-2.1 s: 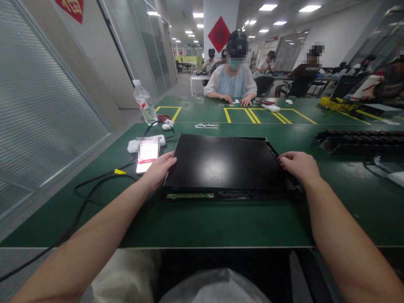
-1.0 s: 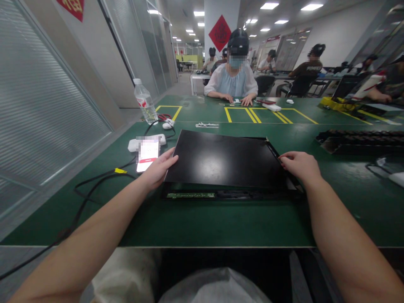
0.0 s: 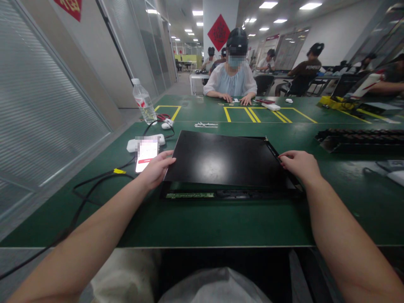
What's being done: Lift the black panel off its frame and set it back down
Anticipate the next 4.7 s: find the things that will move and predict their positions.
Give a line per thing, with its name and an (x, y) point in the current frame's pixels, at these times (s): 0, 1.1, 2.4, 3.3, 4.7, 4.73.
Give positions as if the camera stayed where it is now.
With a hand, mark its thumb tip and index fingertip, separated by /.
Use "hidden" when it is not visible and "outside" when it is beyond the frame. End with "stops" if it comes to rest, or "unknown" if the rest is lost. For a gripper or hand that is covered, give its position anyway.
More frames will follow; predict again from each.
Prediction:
left hand: (177, 161)/(179, 152) (177, 160)/(178, 150) (184, 167)/(180, 162) (183, 169)/(180, 164) (184, 170)/(181, 158) (184, 171)/(181, 158)

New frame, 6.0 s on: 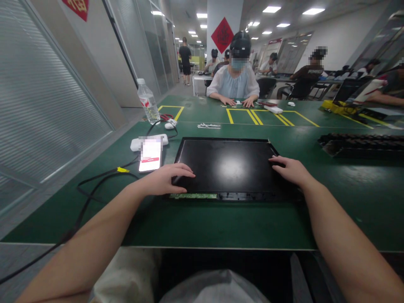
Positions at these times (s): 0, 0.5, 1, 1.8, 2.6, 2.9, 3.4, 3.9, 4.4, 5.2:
black rectangular panel: (229, 164) (229, 164) (229, 164) (229, 164) (227, 163) (227, 162) (225, 162) (225, 163) (225, 163) (224, 157)
left hand: (186, 190)/(195, 179) (186, 190)/(191, 188) (187, 186)/(190, 185) (185, 170)/(183, 157) (177, 164)/(179, 150) (177, 161)/(175, 150) (175, 158)/(174, 150) (183, 164)/(178, 153) (182, 163)/(179, 152) (184, 159)/(180, 142)
right hand: (273, 167)/(267, 161) (274, 165)/(267, 163) (277, 163)/(270, 162) (280, 166)/(279, 163) (280, 166)/(279, 163) (280, 165)/(278, 163) (279, 166)/(277, 163) (278, 166)/(277, 163) (278, 166)/(277, 163) (277, 159)/(278, 157)

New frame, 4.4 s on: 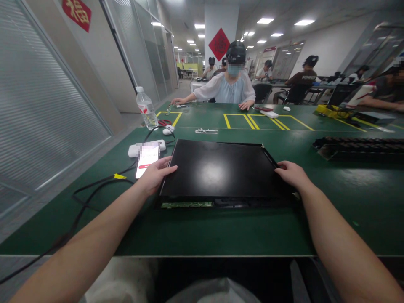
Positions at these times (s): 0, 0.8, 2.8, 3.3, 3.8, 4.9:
black rectangular panel: (222, 168) (221, 162) hidden (298, 152) (299, 154) (300, 150)
left hand: (180, 169)/(177, 158) (181, 165)/(178, 148) (188, 182)/(192, 173) (188, 187)/(191, 177) stops

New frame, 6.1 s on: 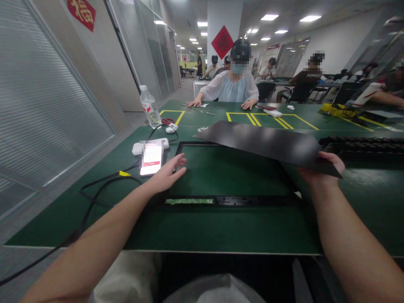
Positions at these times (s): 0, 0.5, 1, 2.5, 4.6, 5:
black rectangular panel: (268, 143) (249, 152) (229, 155) (224, 162) (225, 165) (225, 165)
left hand: (187, 168)/(188, 157) (165, 147)/(183, 150) (169, 156)/(177, 146) (181, 163)/(175, 155) (185, 167)/(179, 158) (184, 166)/(179, 158)

